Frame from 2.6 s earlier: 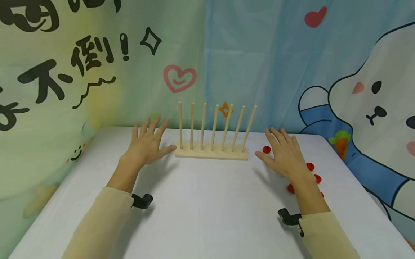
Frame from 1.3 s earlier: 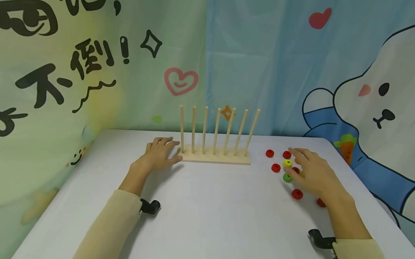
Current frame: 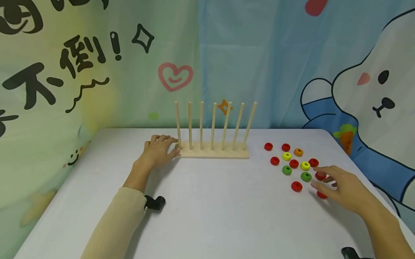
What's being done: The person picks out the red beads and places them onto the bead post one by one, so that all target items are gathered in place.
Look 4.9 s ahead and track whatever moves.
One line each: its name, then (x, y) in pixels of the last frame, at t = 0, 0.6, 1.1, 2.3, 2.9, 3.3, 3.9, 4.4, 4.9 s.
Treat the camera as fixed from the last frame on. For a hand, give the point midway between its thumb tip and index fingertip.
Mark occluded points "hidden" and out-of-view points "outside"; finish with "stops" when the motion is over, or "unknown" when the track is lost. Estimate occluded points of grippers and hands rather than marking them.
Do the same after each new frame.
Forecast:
red wooden bead: (322, 194) (322, 194) (321, 194) (309, 171) (287, 160) (278, 159) (256, 158) (244, 154) (223, 151)
right hand: (314, 178) (317, 191) (318, 194) (304, 171) (283, 160) (276, 159) (256, 158) (243, 153) (224, 150)

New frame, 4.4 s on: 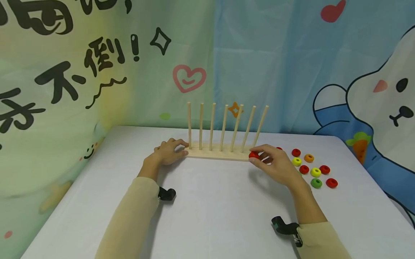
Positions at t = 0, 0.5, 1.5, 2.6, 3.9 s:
red wooden bead: (254, 155) (235, 151) (212, 147) (197, 131) (190, 102)
right hand: (253, 155) (235, 151) (212, 148) (200, 132) (191, 103)

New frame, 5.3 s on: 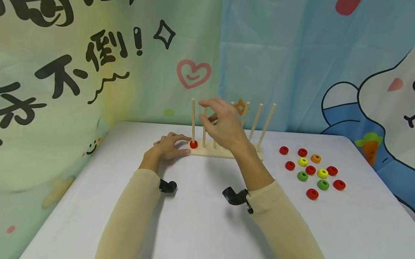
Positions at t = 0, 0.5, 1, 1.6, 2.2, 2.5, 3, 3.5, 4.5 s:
right hand: (204, 111) (213, 128) (228, 136) (248, 144) (268, 149) (280, 152) (298, 162) (303, 169) (312, 181)

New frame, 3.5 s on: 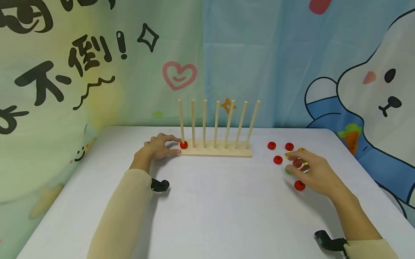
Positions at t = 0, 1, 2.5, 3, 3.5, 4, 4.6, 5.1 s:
red wooden bead: (300, 185) (300, 185) (301, 183) (299, 175) (289, 173) (275, 168) (262, 158) (249, 151)
right hand: (289, 162) (298, 173) (298, 183) (296, 175) (287, 174) (274, 168) (261, 159) (249, 153)

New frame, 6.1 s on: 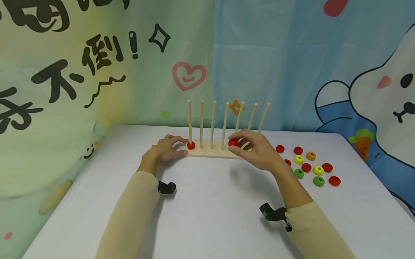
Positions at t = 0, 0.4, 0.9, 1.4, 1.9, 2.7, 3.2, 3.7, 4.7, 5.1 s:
red wooden bead: (233, 143) (225, 137) (213, 134) (207, 125) (201, 119) (189, 102) (190, 103) (190, 142) stops
right hand: (234, 144) (226, 139) (213, 135) (208, 127) (202, 121) (190, 104) (190, 100) (192, 107) (228, 124) (239, 134)

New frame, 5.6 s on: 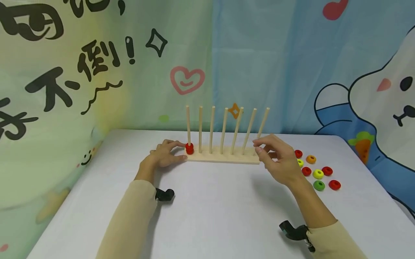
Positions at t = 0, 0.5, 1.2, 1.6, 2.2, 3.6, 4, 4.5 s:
right hand: (260, 148) (277, 151) (295, 155) (306, 157) (314, 162) (330, 177) (329, 181) (330, 183)

